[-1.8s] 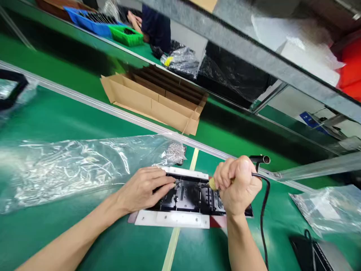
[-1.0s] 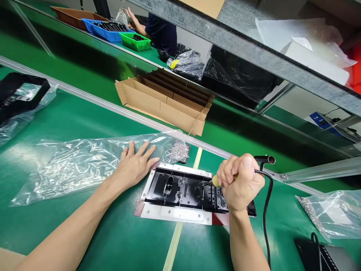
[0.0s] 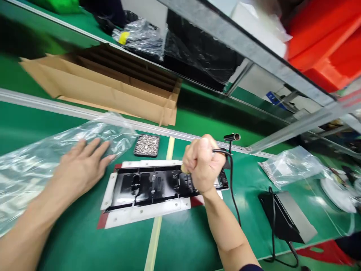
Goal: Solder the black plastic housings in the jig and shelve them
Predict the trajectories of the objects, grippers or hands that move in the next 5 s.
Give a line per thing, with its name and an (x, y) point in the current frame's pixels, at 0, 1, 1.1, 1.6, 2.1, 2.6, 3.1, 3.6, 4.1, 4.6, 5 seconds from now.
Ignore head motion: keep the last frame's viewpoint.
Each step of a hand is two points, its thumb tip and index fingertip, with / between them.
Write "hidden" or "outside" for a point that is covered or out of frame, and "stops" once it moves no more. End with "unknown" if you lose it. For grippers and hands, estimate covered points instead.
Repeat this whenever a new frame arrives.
yellow-handled corded soldering iron: (194, 162) (188, 162) (188, 161) (187, 161) (187, 161) (186, 160) (186, 160) (187, 160) (185, 161) stops
long clear plastic bag: (51, 166) (3, 191) (7, 186) stops

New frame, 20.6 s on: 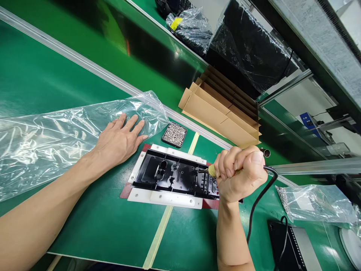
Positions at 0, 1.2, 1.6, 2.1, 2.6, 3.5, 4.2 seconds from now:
left hand: (145, 136)/(144, 121) (145, 136)/(143, 121) (145, 135)/(144, 121) (144, 135)/(143, 121) (145, 135)/(144, 121) (167, 169)/(171, 167) (168, 175)/(172, 170)

